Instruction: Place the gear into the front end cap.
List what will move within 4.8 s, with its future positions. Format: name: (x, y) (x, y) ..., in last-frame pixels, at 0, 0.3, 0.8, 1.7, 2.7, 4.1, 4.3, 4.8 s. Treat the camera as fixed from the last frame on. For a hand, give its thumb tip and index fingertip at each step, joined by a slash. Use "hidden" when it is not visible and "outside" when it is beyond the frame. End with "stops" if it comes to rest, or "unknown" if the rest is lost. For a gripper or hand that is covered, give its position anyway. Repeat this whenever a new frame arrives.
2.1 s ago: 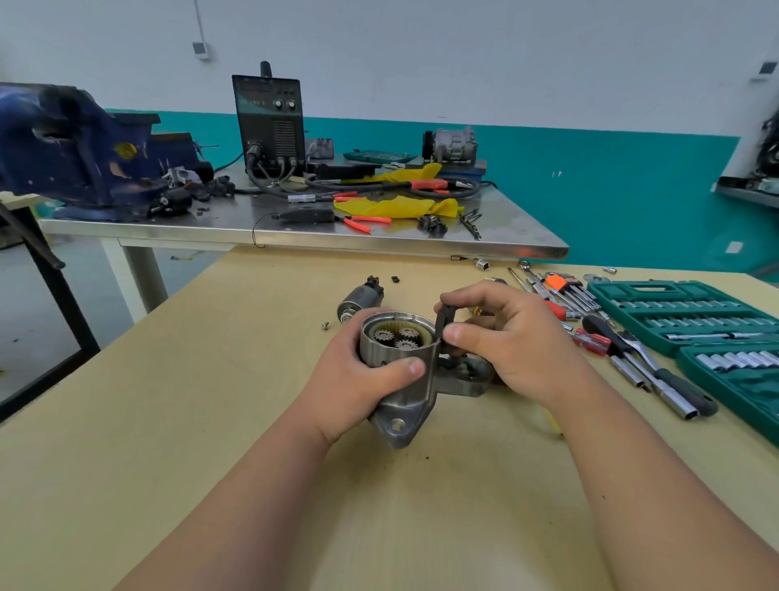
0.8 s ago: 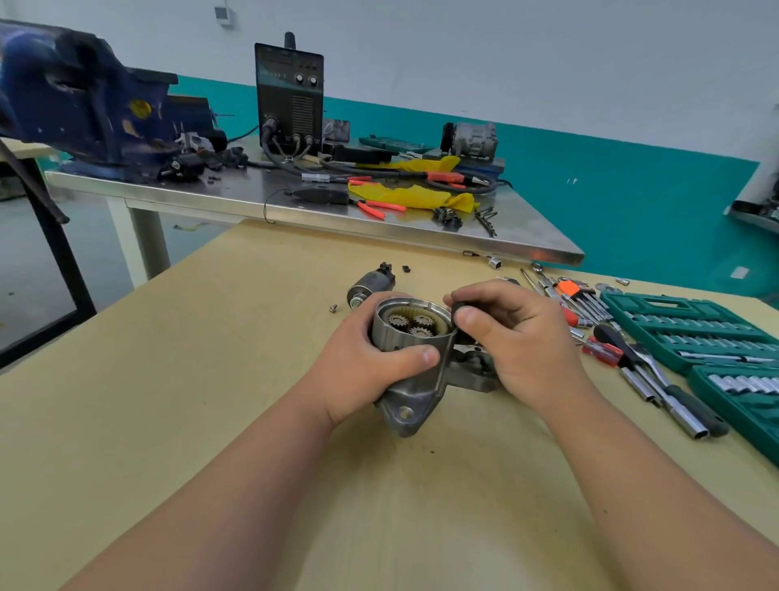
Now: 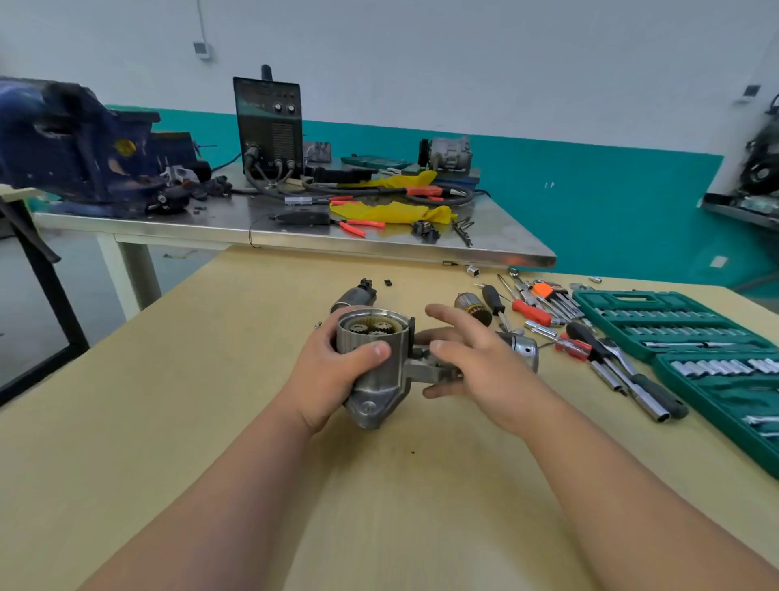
gray metal front end cap with gears: (379, 367) (381, 371) (381, 371) (366, 352) (301, 319) (362, 362) stops
small black rubber block: (411, 333) (417, 334) (417, 333) (408, 328) (425, 312) (451, 341) (445, 334) (430, 316)
small gray metal disc: hidden hidden hidden hidden (300, 390) (403, 341) hidden hidden
left hand: (390, 351)/(383, 314) (396, 359)/(386, 315) (394, 359)/(383, 314) (393, 364)/(370, 291) (293, 292)/(291, 279) (374, 352)/(366, 302) stops
right hand: (425, 343)/(410, 308) (418, 353)/(405, 360) (416, 353)/(405, 353) (400, 293)/(418, 338) (426, 306)/(418, 309) (401, 334)/(404, 344) (394, 333)/(406, 344) (386, 336)/(396, 342)

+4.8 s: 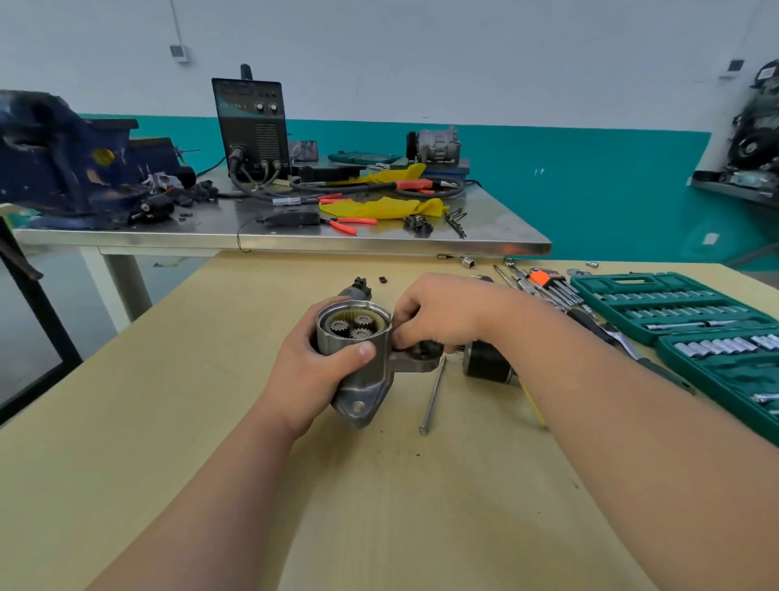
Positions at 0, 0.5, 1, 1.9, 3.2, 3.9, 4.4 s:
gray metal front end cap with gears: (360, 366) (362, 366) (358, 366) (352, 359) (364, 371) (395, 376) (405, 383)
small black rubber block: (429, 315) (413, 299) (395, 309) (386, 319) (398, 331) (427, 335) (442, 342)
black stator with silver cap and yellow lead: (489, 362) (489, 362) (489, 362) (489, 362) (489, 362) (501, 348) (491, 341)
left hand: (372, 354)/(361, 305) (372, 353)/(360, 304) (369, 351)/(359, 305) (361, 345)/(354, 305) (375, 356)/(366, 312) (406, 364)/(390, 317) (420, 371)/(400, 316)
right hand: (385, 338)/(395, 344) (413, 294)/(397, 279) (385, 316)/(375, 287) (393, 313)/(376, 300) (397, 350)/(398, 360) (483, 361)/(500, 305) (473, 363)/(477, 310)

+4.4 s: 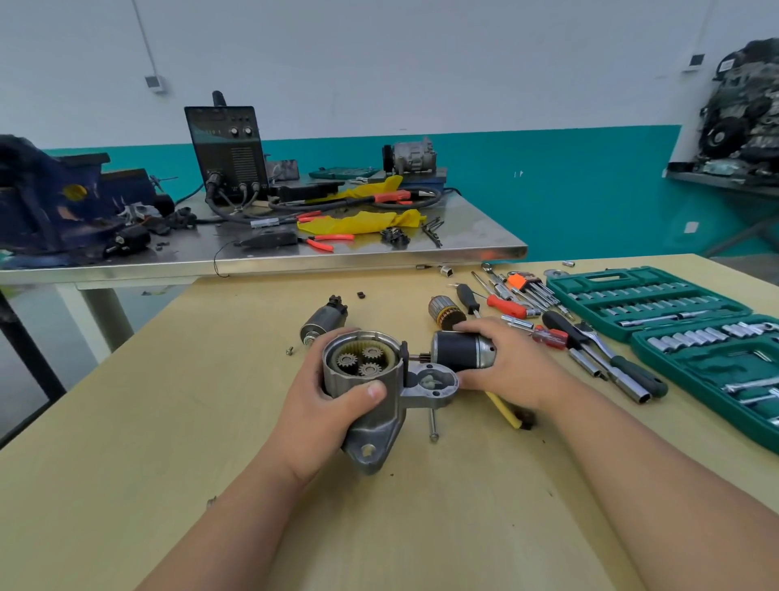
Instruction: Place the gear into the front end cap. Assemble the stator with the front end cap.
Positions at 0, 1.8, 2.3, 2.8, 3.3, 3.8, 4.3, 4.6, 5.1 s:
gray metal front end cap with gears: (370, 402) (374, 417) (378, 407) (370, 410) (365, 412) (367, 410) (367, 413) (363, 408) (350, 412)
small black rubber block: (405, 358) (410, 367) (407, 368) (403, 369) (399, 370) (400, 365) (405, 368) (403, 370) (392, 371)
black stator with silver cap and yellow lead: (463, 351) hidden hidden (352, 318) (354, 316) (357, 321) (361, 324) (361, 318) (343, 325)
left hand: (381, 390)/(365, 334) (402, 405)/(369, 324) (403, 370)/(366, 314) (374, 358)/(369, 323) (368, 366)/(362, 325) (366, 356)/(369, 326) (371, 357)/(376, 340) (367, 356)/(370, 331) (334, 350)/(364, 332)

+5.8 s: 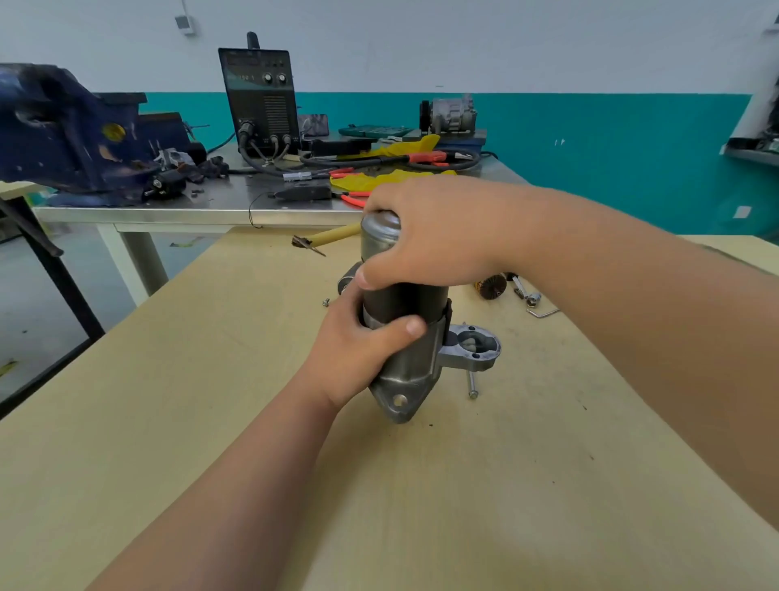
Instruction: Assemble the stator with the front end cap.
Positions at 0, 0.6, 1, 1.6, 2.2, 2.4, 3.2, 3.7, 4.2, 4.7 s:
gray metal front end cap with gears: (409, 364) (409, 366) (417, 371) (348, 330) (375, 358) (377, 357) (384, 364) (388, 364) (398, 371) (389, 361)
small black rubber block: (448, 319) (454, 321) (454, 315) (377, 280) (408, 307) (412, 307) (423, 319) (425, 316) (436, 325) (421, 317)
black stator with silver cap and yellow lead: (400, 275) (412, 275) (407, 277) (323, 234) (363, 266) (366, 261) (378, 263) (380, 265) (393, 270) (375, 263)
left hand: (426, 319)/(410, 289) (440, 338)/(423, 290) (446, 332)/(415, 281) (360, 284)/(342, 251) (388, 316)/(376, 275) (392, 313)/(380, 274) (400, 305)/(397, 282) (405, 305)/(400, 282) (420, 314)/(411, 292) (402, 299)/(396, 280)
right hand: (347, 269)/(359, 222) (365, 271)/(359, 214) (357, 276)/(362, 211) (464, 276)/(454, 300) (369, 196)/(349, 180) (339, 261)/(334, 190) (372, 199)/(345, 200) (352, 212)/(358, 204) (342, 224)/(343, 215) (369, 249)/(371, 197)

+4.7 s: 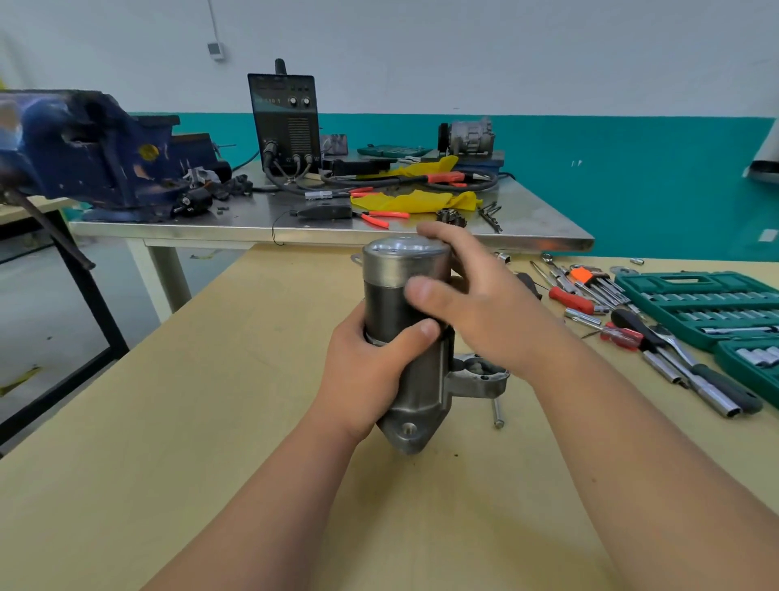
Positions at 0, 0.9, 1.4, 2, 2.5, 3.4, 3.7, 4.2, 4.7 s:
gray metal front end cap with gears: (417, 390) (424, 402) (417, 403) (412, 404) (421, 403) (423, 410) (424, 409) (425, 407) (367, 352)
small black rubber block: (450, 346) hidden hidden (457, 359) (463, 359) (463, 357) (464, 358) (464, 356) (406, 309)
black stator with silver cap and yellow lead: (407, 291) (423, 298) (423, 298) (418, 299) (418, 302) (420, 304) (420, 304) (421, 301) (354, 244)
long steel through bolt: (497, 406) (497, 406) (497, 406) (497, 406) (498, 413) (488, 147) (453, 155) (437, 180) (398, 53)
left hand: (433, 328)/(424, 307) (446, 351)/(429, 311) (447, 374)/(423, 304) (438, 355)/(419, 300) (444, 358)/(425, 309) (448, 363)/(427, 306) (449, 361)/(434, 303) (449, 361)/(428, 301) (391, 304)/(368, 261)
right hand: (405, 279)/(405, 226) (407, 289)/(421, 211) (389, 304)/(419, 225) (419, 293)/(414, 229) (490, 412)/(478, 396) (528, 52)/(517, 43) (446, 92)/(438, 74) (408, 140)/(408, 100) (380, 84)/outside

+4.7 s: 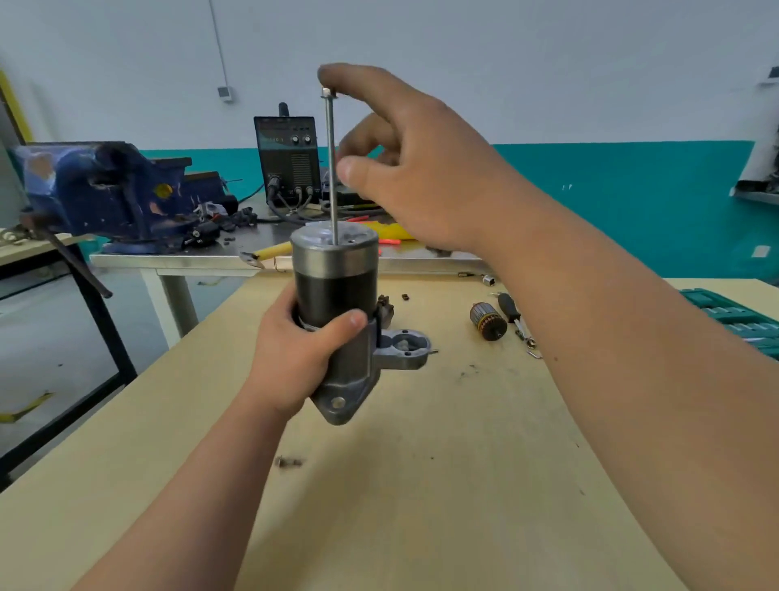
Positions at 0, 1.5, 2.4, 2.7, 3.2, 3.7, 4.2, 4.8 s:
gray metal front end cap with gears: (346, 364) (506, 423) (478, 439) (477, 440) (479, 444) (491, 445) (493, 441) (458, 412)
small black rubber block: (379, 328) hidden (514, 396) hidden hidden hidden hidden (491, 368)
black stator with silver cap and yellow lead: (335, 274) (491, 328) (475, 342) (470, 348) (475, 353) (499, 379) (494, 379) (451, 322)
long steel through bolt: (332, 169) (482, 234) (535, 200) (544, 239) (557, 239) (568, 296) (584, 308) (476, 239)
left hand: (364, 323)/(348, 288) (530, 374)/(490, 327) (500, 395)/(479, 343) (497, 406)/(469, 342) (501, 409)/(479, 342) (515, 429)/(481, 333) (517, 432)/(480, 341) (475, 364)/(461, 324)
right hand: (345, 159)/(325, 71) (493, 205)/(461, 242) (542, 160)/(532, 134) (553, 197)/(534, 183) (542, 201)/(526, 183) (569, 260)/(553, 247) (577, 257)/(562, 244) (458, 237)/(448, 251)

